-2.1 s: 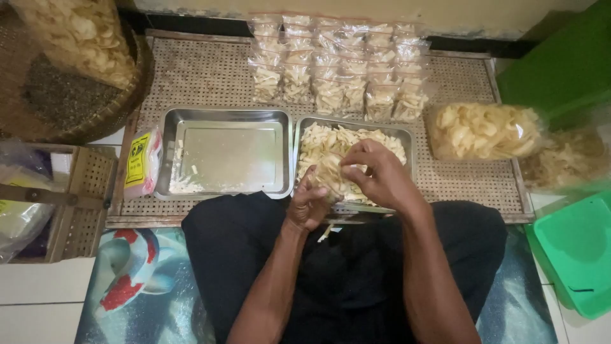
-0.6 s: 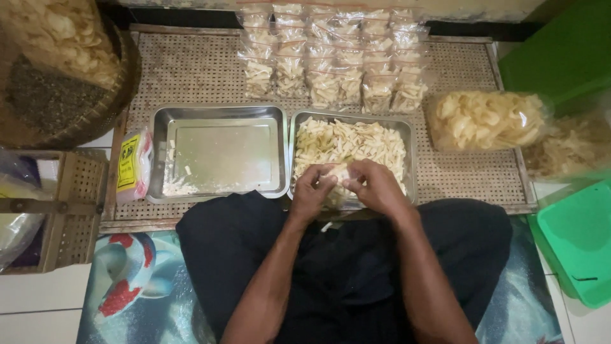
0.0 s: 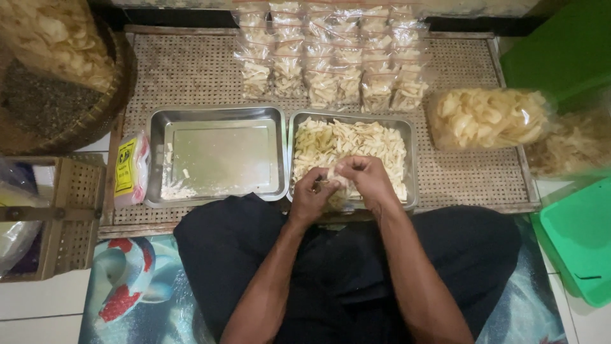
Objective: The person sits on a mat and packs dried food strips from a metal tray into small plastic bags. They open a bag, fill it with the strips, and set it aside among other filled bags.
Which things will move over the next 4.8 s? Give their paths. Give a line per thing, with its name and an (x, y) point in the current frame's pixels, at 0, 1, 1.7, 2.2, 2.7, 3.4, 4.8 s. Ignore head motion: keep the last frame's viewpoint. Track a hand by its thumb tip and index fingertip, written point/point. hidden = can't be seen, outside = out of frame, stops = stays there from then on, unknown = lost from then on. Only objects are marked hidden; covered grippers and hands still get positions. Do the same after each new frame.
small zip bag filled with food strips: (339, 186) (332, 183) (330, 179) (326, 179) (326, 178) (328, 178) (318, 186)
left hand: (340, 184)/(332, 176) (333, 176)/(328, 169) (329, 172)/(320, 162) (315, 160)/(318, 157) (320, 159)/(325, 163) (314, 158)/(322, 161) (319, 169)/(315, 172)
right hand: (331, 167)/(334, 169) (331, 168)/(340, 167) (342, 149)/(345, 151) (334, 163)/(335, 155) (340, 176)/(339, 172) (353, 155)/(353, 147) (321, 173)/(322, 173)

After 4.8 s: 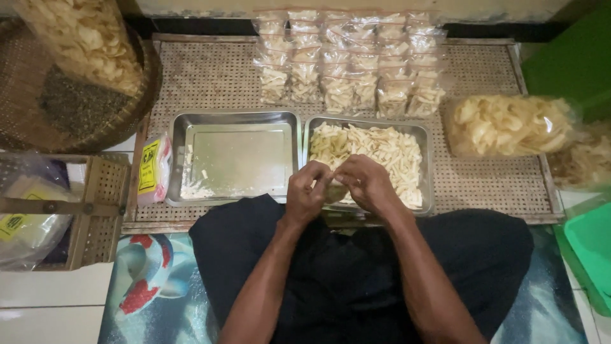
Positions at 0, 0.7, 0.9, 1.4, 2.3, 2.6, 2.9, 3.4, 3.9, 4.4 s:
small zip bag filled with food strips: (334, 189) (308, 91) stops
left hand: (335, 173)/(332, 176) (292, 171)/(284, 161) (292, 172)/(283, 162) (294, 171)/(289, 164) (325, 216)/(319, 226) (330, 219)/(326, 223) (330, 215)/(327, 212) (326, 207)/(320, 202) (330, 211)/(319, 206) (302, 184)/(296, 186)
right hand: (337, 177)/(337, 177) (314, 85)/(312, 82) (315, 88)/(314, 87) (352, 150)/(350, 142) (337, 217)/(342, 221) (340, 212)/(343, 220) (340, 208)/(341, 217) (394, 185)/(417, 171) (412, 165)/(438, 158) (410, 156)/(430, 153)

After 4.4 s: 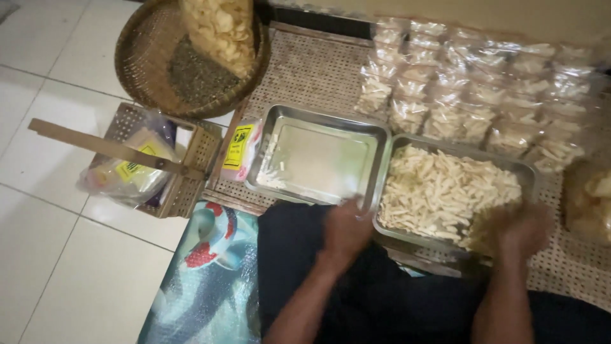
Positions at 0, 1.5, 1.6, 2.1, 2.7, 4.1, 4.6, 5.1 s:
pack of plastic bags with yellow label: (241, 149) (294, 171) (287, 173) (261, 180) (261, 184) (275, 199) (275, 200) (240, 175)
left hand: (374, 206)/(367, 206) (295, 175)/(300, 184) (289, 177)/(294, 188) (250, 188)/(260, 194) (231, 188)/(244, 193) (266, 198)/(263, 206) (268, 197)/(265, 206) (228, 175)/(233, 181)
right hand: (502, 207)/(529, 212) (326, 168)/(324, 167) (319, 169)/(312, 169) (270, 167)/(274, 166) (267, 163)/(263, 167) (275, 177)/(276, 182) (282, 175)/(279, 180) (320, 154)/(313, 162)

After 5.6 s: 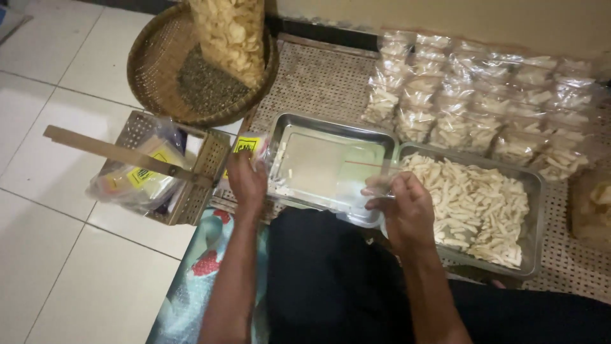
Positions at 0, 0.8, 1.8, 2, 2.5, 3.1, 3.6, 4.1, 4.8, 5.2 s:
empty clear zip bag: (363, 186) (401, 236) (401, 254) (407, 245) (428, 231) (436, 237) (442, 236) (443, 237) (449, 239) (444, 240)
left hand: (259, 162)/(252, 155) (400, 235)/(397, 232) (404, 223)/(398, 238) (410, 221)/(404, 232) (423, 220)/(418, 224) (432, 223)/(435, 225) (430, 232)/(427, 223) (429, 234)/(428, 225) (444, 242)/(436, 231) (446, 243)/(437, 224)
right hand: (397, 177)/(391, 182) (407, 227)/(404, 217) (408, 227)/(413, 248) (416, 230)/(428, 255) (431, 232)/(451, 256) (435, 239)/(437, 240) (440, 243)/(446, 243) (440, 244)/(445, 248) (445, 243)/(450, 235) (453, 242)/(452, 234)

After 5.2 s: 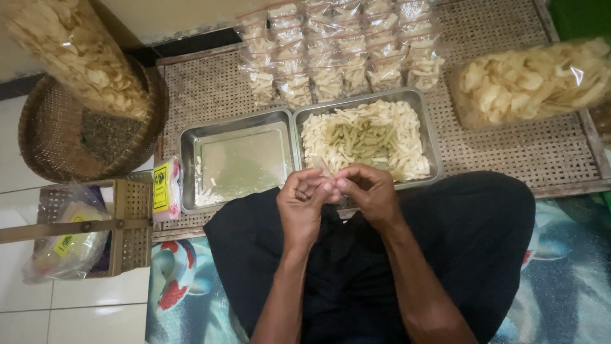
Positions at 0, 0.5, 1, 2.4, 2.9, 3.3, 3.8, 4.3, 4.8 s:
empty clear zip bag: (329, 182) (329, 181) (331, 179) (330, 184) (329, 184) (332, 186) (337, 185) stops
left hand: (329, 183)/(319, 170) (327, 181)/(316, 172) (332, 185)/(327, 184) (331, 183)/(314, 167) (327, 181)/(314, 169) (323, 180)/(311, 170) (331, 185)/(330, 193) (335, 188)/(326, 193) (335, 189)/(336, 191)
right hand: (336, 179)/(335, 173) (331, 185)/(331, 178) (334, 182)/(331, 181) (337, 183)/(330, 177) (335, 185)/(328, 177) (328, 195)/(324, 180) (337, 188)/(334, 189) stops

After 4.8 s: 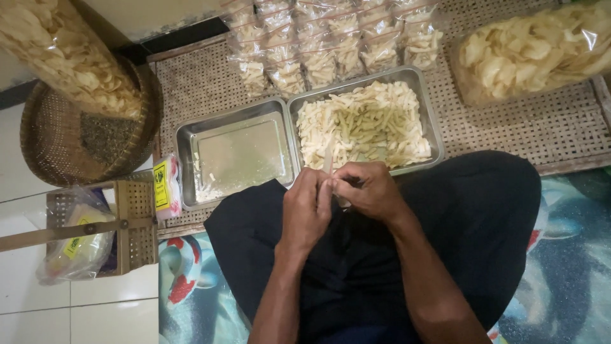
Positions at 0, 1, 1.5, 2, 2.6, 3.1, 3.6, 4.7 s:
empty clear zip bag: (331, 177) (334, 184) (326, 199) (327, 187) (333, 194) (313, 165) (273, 115) (281, 130)
left hand: (329, 181)/(330, 182) (334, 187)/(334, 190) (295, 185)/(299, 186) (315, 189)/(306, 173) (329, 188)/(327, 198) (301, 149)/(305, 144) (284, 123)/(280, 122) (298, 143)/(298, 140)
right hand: (332, 182)/(331, 184) (336, 180)/(333, 184) (347, 164)/(346, 153) (336, 169)/(336, 170) (329, 176)/(329, 178) (316, 153)/(315, 147) (289, 115)/(293, 122) (298, 142)/(300, 140)

